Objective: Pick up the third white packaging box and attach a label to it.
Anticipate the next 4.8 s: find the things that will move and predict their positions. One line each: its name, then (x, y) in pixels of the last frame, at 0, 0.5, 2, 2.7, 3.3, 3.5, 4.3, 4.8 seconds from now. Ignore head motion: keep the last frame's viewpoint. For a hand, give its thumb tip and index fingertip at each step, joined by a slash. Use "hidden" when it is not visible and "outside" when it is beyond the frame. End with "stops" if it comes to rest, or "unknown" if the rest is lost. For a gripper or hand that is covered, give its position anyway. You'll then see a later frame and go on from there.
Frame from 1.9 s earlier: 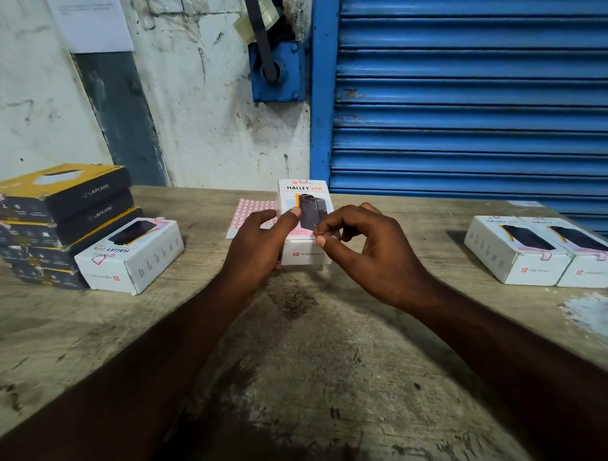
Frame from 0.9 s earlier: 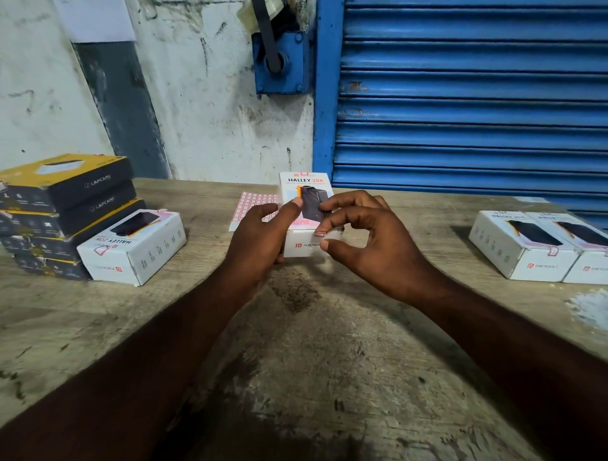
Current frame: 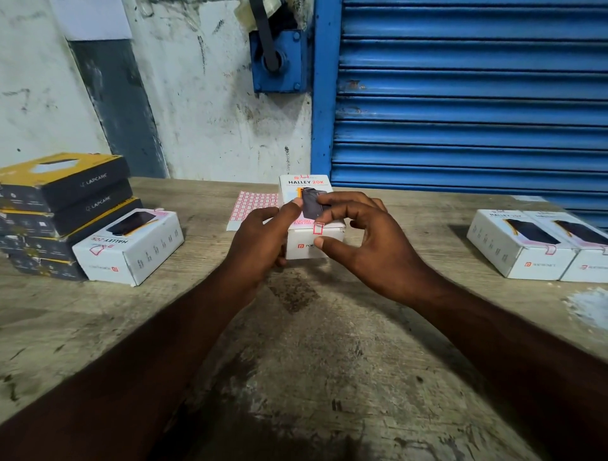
white Halley 20K box: (308, 216) (312, 217) (308, 217) (310, 218) (313, 219) (314, 219) (320, 220) (321, 212)
small red-bordered label: (318, 228) (320, 230) (318, 233) (319, 234) (322, 230) (321, 229) (323, 221) (324, 216)
left hand: (295, 197)/(292, 213) (301, 198)/(294, 209) (300, 204)/(305, 216) (304, 205)/(300, 214) (308, 207)/(306, 219) (305, 209)/(309, 221) (299, 199)/(315, 220) (320, 219)/(317, 202)
right hand: (316, 241)/(316, 222) (320, 238)/(321, 222) (319, 245)/(316, 231) (320, 240)/(317, 229) (322, 234)/(320, 223) (322, 233)/(321, 222) (326, 228)/(335, 193) (334, 233)/(330, 193)

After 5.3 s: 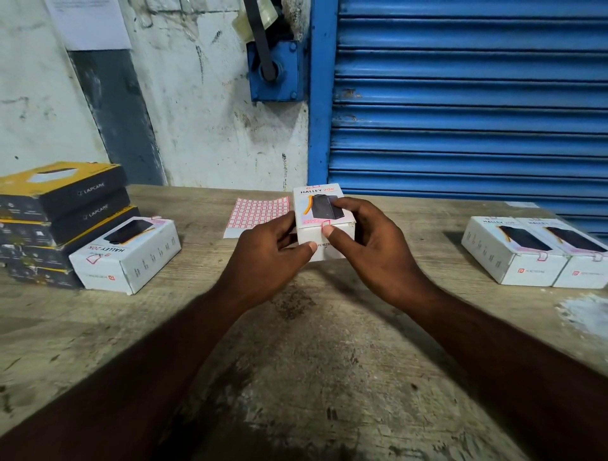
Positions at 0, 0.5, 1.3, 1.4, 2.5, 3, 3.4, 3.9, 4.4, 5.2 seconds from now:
white Halley 20K box: (322, 220) (322, 217) (321, 210) (322, 211) (324, 193) (330, 190) (333, 190) (320, 192) (309, 191) (326, 198)
left hand: (307, 245)/(313, 211) (306, 235)/(311, 205) (302, 237)/(305, 201) (300, 236)/(305, 199) (309, 230)/(301, 184) (310, 230)/(294, 184) (309, 233)/(296, 184) (305, 221)/(305, 187) (305, 228)/(285, 196) (296, 236)/(298, 204)
right hand: (326, 227)/(330, 202) (326, 226)/(332, 196) (325, 229)/(333, 195) (326, 229)/(333, 197) (325, 222)/(337, 189) (332, 225)/(364, 177) (336, 221)/(356, 189) (339, 220)/(350, 189) (326, 226)/(343, 184) (331, 233)/(351, 195)

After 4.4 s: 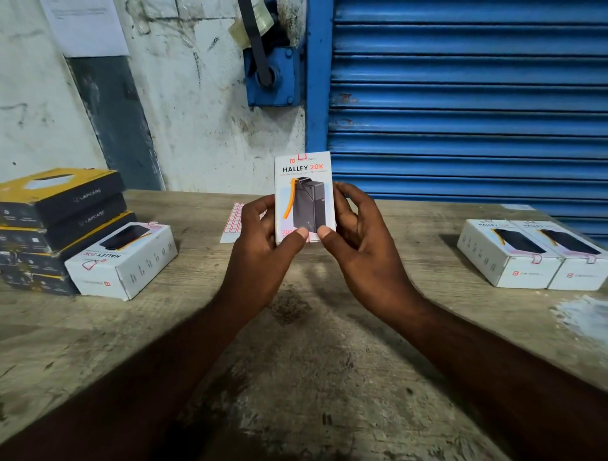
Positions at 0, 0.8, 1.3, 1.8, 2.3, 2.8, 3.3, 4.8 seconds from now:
white Halley 20K box: (304, 196) (321, 203) (309, 202) (311, 199) (317, 203) (313, 207) (313, 206) (311, 213)
left hand: (300, 233)/(280, 202) (291, 241)/(294, 209) (308, 241)/(287, 206) (288, 232)/(284, 205) (316, 247)/(294, 211) (308, 255)/(287, 209) (307, 254)/(285, 207) (298, 251)/(287, 212)
right hand: (321, 231)/(337, 189) (326, 237)/(346, 200) (338, 219)/(336, 197) (318, 238)/(338, 196) (337, 218)/(342, 198) (323, 228)/(334, 197) (318, 241)/(329, 191) (327, 236)/(332, 202)

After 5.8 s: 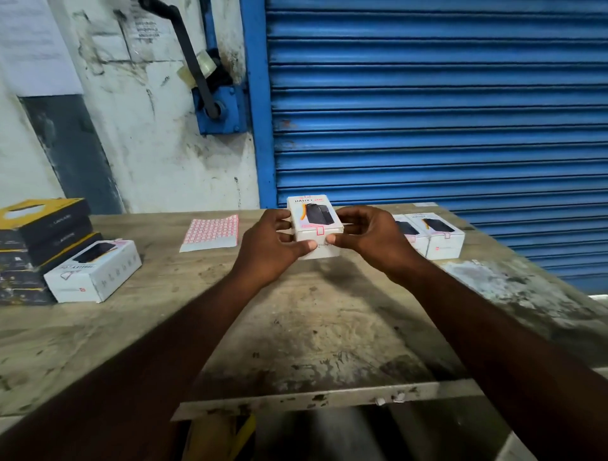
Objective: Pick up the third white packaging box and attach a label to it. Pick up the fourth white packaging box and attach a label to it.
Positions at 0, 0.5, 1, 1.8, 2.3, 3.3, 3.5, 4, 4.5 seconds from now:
white Halley 20K box: (314, 223) (387, 212) (421, 208) (424, 213) (430, 212) (438, 211) stops
white Halley 20K box: (94, 269) (94, 269) (94, 269) (94, 269) (94, 269) (94, 269) (94, 269) (94, 269) (108, 261)
small red-bordered label: (320, 231) (409, 216) (451, 207) (452, 211) (457, 210) (453, 210) (453, 210) hidden hidden
left hand: (315, 244)/(290, 213) (401, 230)/(373, 203) (441, 222)/(414, 199) (436, 222)/(420, 204) (439, 221)/(427, 205) (348, 237)/(335, 221) (303, 241)/(293, 224) (170, 267)/(171, 252) (82, 271)/(84, 251)
right hand: (329, 243)/(334, 218) (413, 227)/(413, 204) (454, 218)/(453, 199) (452, 220)/(455, 204) (457, 219)/(459, 205) (372, 218)/(371, 205) (314, 240)/(313, 229) (199, 255)/(200, 243) (117, 272)/(131, 248)

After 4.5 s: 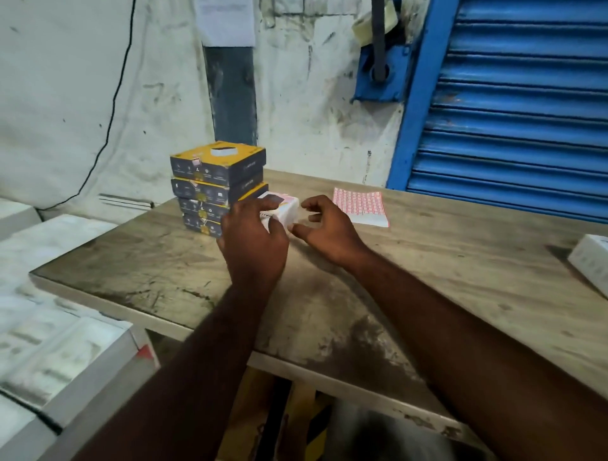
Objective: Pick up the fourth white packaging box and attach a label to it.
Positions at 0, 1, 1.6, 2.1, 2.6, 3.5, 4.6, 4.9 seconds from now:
white Halley 20K box: (277, 214) (326, 216) (395, 218) (412, 225) (405, 222) (407, 229) stops
left hand: (271, 220)/(274, 201) (323, 214)/(316, 206) (393, 207)/(386, 210) (411, 217)/(397, 204) (405, 209)/(406, 192) (415, 201)/(410, 182) (416, 202)/(412, 184) (419, 203)/(417, 190)
right hand: (289, 227)/(302, 207) (321, 232)/(340, 202) (420, 201)/(428, 197) (436, 204)/(444, 189) (430, 208)/(450, 204) (430, 214)/(438, 187) (427, 219)/(436, 195) (427, 222)/(435, 195)

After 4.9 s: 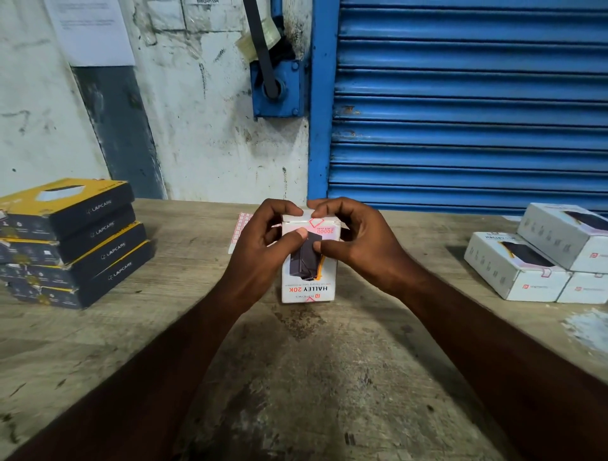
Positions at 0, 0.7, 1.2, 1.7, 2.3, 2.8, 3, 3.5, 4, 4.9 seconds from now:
white Halley 20K box: (310, 258) (331, 273) (330, 273) (330, 273) (331, 272) (332, 271) (330, 271) (328, 273) (333, 273) (337, 271)
left hand: (301, 229)/(298, 214) (321, 251)/(317, 231) (323, 249)/(314, 229) (324, 247)/(316, 228) (325, 244)/(317, 225) (325, 242)/(316, 225) (324, 242)/(315, 225) (316, 243)/(314, 223) (326, 236)/(321, 219) (325, 241)/(324, 220)
right hand: (315, 248)/(315, 219) (338, 265)/(335, 233) (336, 266)/(333, 233) (338, 269)/(337, 235) (336, 244)/(341, 237) (340, 241)/(345, 223) (341, 240)/(341, 227) (338, 237)/(338, 229) (345, 230)/(344, 223) (352, 226)/(351, 220)

